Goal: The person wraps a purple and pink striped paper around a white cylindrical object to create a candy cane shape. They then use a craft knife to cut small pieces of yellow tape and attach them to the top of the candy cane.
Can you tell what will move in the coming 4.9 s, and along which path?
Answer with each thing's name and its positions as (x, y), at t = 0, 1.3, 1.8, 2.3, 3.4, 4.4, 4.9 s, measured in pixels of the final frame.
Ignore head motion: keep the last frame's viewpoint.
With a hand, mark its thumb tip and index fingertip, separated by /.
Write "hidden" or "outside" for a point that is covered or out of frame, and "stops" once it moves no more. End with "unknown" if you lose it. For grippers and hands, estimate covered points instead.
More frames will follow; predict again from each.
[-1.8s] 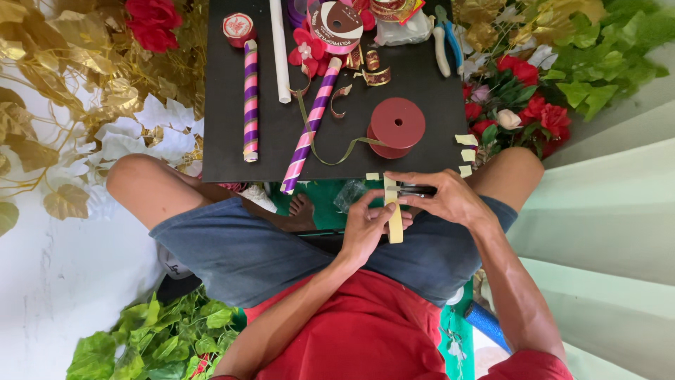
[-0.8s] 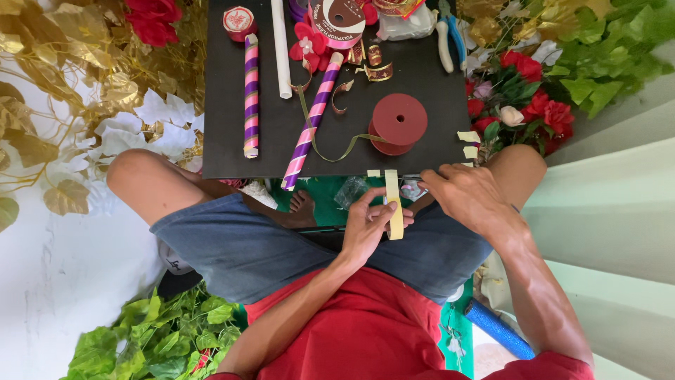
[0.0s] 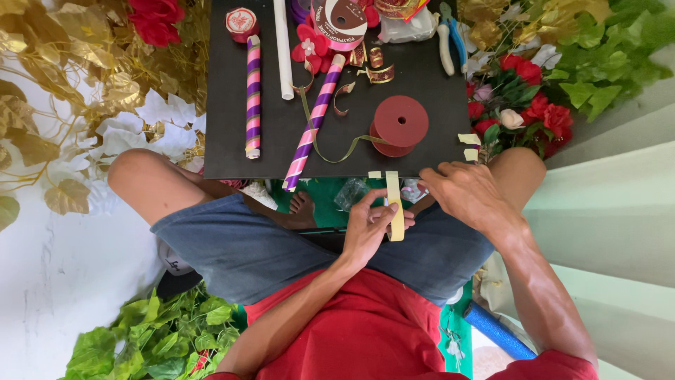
yellow masking tape roll: (395, 217) (399, 222) (410, 214) stops
black craft knife: (413, 178) (427, 178) (443, 186) (429, 193) (428, 186) (429, 179) (428, 178)
left hand: (395, 206)/(397, 190) (400, 211)/(400, 196) (412, 197)/(411, 185) (411, 195)/(411, 183) (411, 201)/(410, 187) (411, 205)/(412, 194) (411, 206)/(412, 194)
right hand: (426, 178)/(437, 190) (445, 184)/(451, 185) (425, 194)/(416, 165) (422, 200)/(406, 174) (419, 184)/(398, 171) (451, 184)/(446, 187) (450, 183)/(443, 184)

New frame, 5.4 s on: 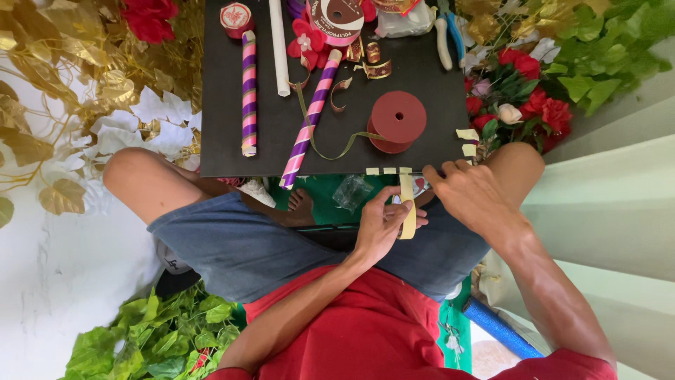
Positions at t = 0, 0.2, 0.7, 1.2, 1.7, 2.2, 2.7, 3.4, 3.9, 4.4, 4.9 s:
yellow masking tape roll: (407, 216) (407, 218) (361, 215) (363, 213) (363, 211) (360, 212) (358, 214) stops
black craft knife: (420, 174) (430, 176) (416, 184) (399, 176) (395, 177) (376, 187) (375, 186) (400, 161) (381, 178) (381, 177) (374, 176)
left hand: (411, 203)/(411, 190) (411, 205)/(412, 193) (363, 201)/(365, 188) (365, 200)/(368, 187) (364, 196)/(367, 185) (364, 196)/(366, 185) (365, 202)/(363, 187) (364, 203)/(364, 191) stops
right hand: (442, 181)/(429, 171) (455, 182)/(443, 175) (414, 191)/(407, 172) (392, 183)/(381, 164) (385, 182)/(372, 164) (373, 192)/(354, 172) (369, 192)/(346, 169) (404, 169)/(387, 152) (398, 182)/(388, 178) (398, 183)/(389, 176) (395, 179)/(383, 172)

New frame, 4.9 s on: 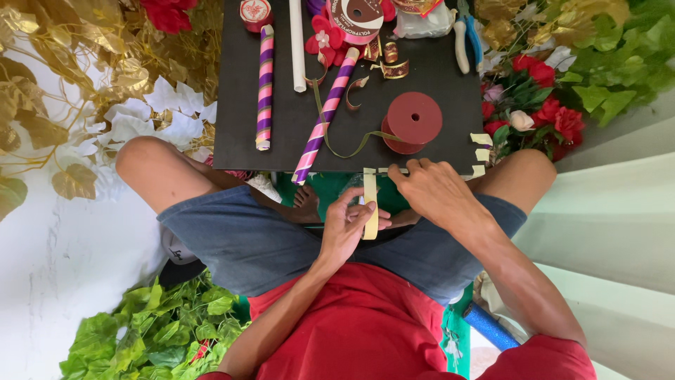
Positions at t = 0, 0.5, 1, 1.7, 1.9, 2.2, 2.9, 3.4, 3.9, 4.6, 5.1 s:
yellow masking tape roll: (370, 216) (365, 217) (345, 232) (338, 234) (346, 219) (350, 210) stops
black craft knife: (386, 175) (424, 178) (392, 178) (340, 220) (397, 173) (395, 173) (371, 181) (371, 182) (369, 181) (380, 169) (374, 171)
left hand: (374, 204)/(376, 191) (370, 205)/(372, 190) (352, 220)/(355, 207) (339, 217)/(340, 206) (353, 206)/(355, 193) (357, 197)/(360, 184) stops
right hand: (408, 179)/(395, 171) (421, 182)/(416, 175) (394, 190)/(382, 169) (342, 226)/(319, 212) (383, 182)/(388, 184) (383, 173)/(373, 168) (373, 186)/(351, 174) (373, 187)/(353, 177) (371, 188)/(354, 186) (392, 172)/(396, 180) (394, 177)/(391, 177)

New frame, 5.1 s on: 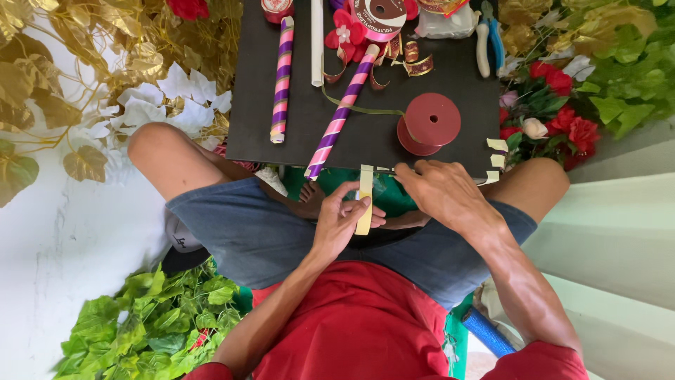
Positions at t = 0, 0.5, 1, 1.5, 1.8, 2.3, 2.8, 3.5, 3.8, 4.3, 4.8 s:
yellow masking tape roll: (364, 213) (365, 213) (365, 223) (397, 232) (410, 238) (484, 42) (455, 51) stops
black craft knife: (390, 171) (389, 173) (414, 177) (445, 188) (455, 185) (527, 133) (480, 98) (481, 108) stops
left hand: (369, 199)/(370, 185) (370, 201)/(371, 185) (371, 209)/(374, 194) (405, 222)/(408, 206) (417, 233)/(422, 216) (472, 80)/(481, 66) (455, 77)/(449, 66) (322, 66)/(306, 67) (319, 65)/(312, 68) (327, 55)/(323, 65) (331, 64)/(324, 69)
right hand: (408, 178)/(405, 178) (414, 179)/(399, 171) (424, 184)/(425, 184) (426, 200)/(425, 193) (450, 194)/(440, 195) (505, 137)/(494, 128) (486, 94)/(479, 87) (478, 105)/(479, 99) (399, 178)/(397, 171) (387, 170)/(371, 167) (371, 159)/(379, 166)

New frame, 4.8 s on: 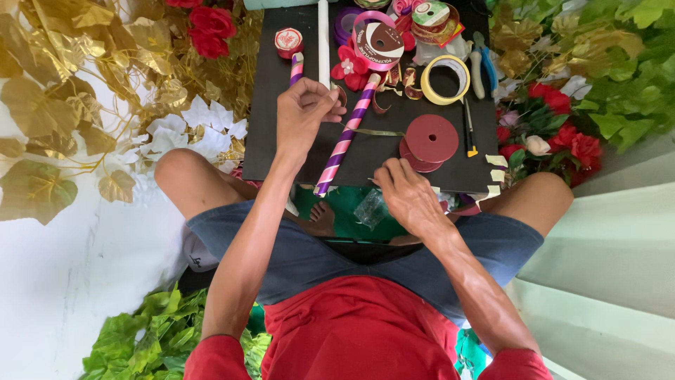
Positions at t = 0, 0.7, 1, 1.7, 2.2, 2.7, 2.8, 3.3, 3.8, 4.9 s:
purple and pink striped tube: (347, 134) (347, 134) (347, 134) (347, 134) (347, 134) (347, 134) (347, 134) (347, 134) (347, 134) (360, 102)
thin olive-green ribbon: (369, 132) (399, 141) (409, 148) (409, 151) (412, 153) (416, 155) (415, 154) (416, 156) (421, 159) (387, 180)
small yellow tape piece: (374, 180) (410, 150) (420, 152) (418, 155) (421, 154) (416, 158) (414, 157) (411, 157) (415, 158) (423, 167)
left hand: (337, 92)/(331, 96) (390, 150)/(388, 137) (401, 156)/(399, 147) (399, 157)/(400, 155) (404, 160)/(404, 158) (405, 161)/(406, 158) (405, 160)/(406, 157) (405, 162)/(407, 156) (408, 168)/(409, 159) (360, 108)/(354, 105)
right hand: (377, 176)/(384, 182) (420, 153)/(421, 148) (425, 155)/(425, 150) (428, 156)/(425, 153) (428, 157)/(427, 155) (424, 155)/(439, 141) (420, 154)/(436, 141) (414, 154)/(429, 146) (412, 156)/(428, 147) (421, 166)/(436, 148)

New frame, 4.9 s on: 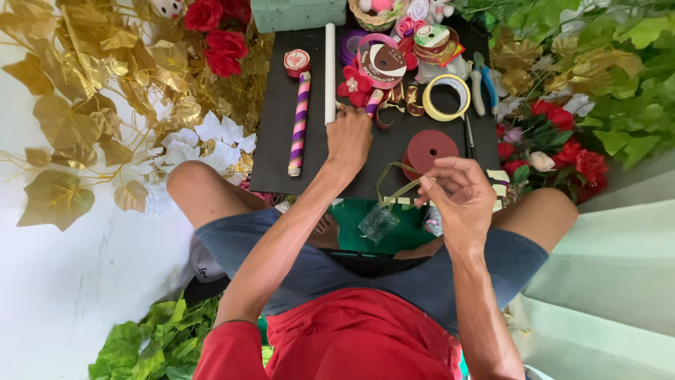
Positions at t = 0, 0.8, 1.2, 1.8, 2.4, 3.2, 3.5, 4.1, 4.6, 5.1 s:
purple and pink striped tube: (364, 118) (343, 112) (377, 92) (378, 117) (356, 132) (361, 205) (354, 169) (324, 135) (400, 185) (411, 215)
thin olive-green ribbon: (384, 190) (376, 192) (376, 201) (393, 187) (410, 174) (400, 190) (387, 202) (384, 203) (389, 201) (412, 156)
small yellow tape piece: (424, 180) (411, 208) (422, 197) (439, 182) hidden hidden hidden hidden hidden (411, 155)
left hand: (365, 124)/(360, 121) (359, 104)/(356, 84) (397, 96)/(393, 84) (376, 89)/(375, 88) (314, 118)/(319, 115) (368, 185)/(383, 165) (359, 153)/(372, 133) (309, 119)/(339, 103) (382, 141)/(403, 132) (404, 171)/(423, 161)
right hand: (422, 180)/(436, 162) (420, 209)/(407, 188) (396, 212)/(385, 192) (444, 180)/(451, 162) (434, 154)/(452, 149) (424, 197)/(433, 181) (404, 235)/(402, 216) (416, 251)/(401, 247) (407, 192)/(408, 171) (418, 152)/(428, 137)

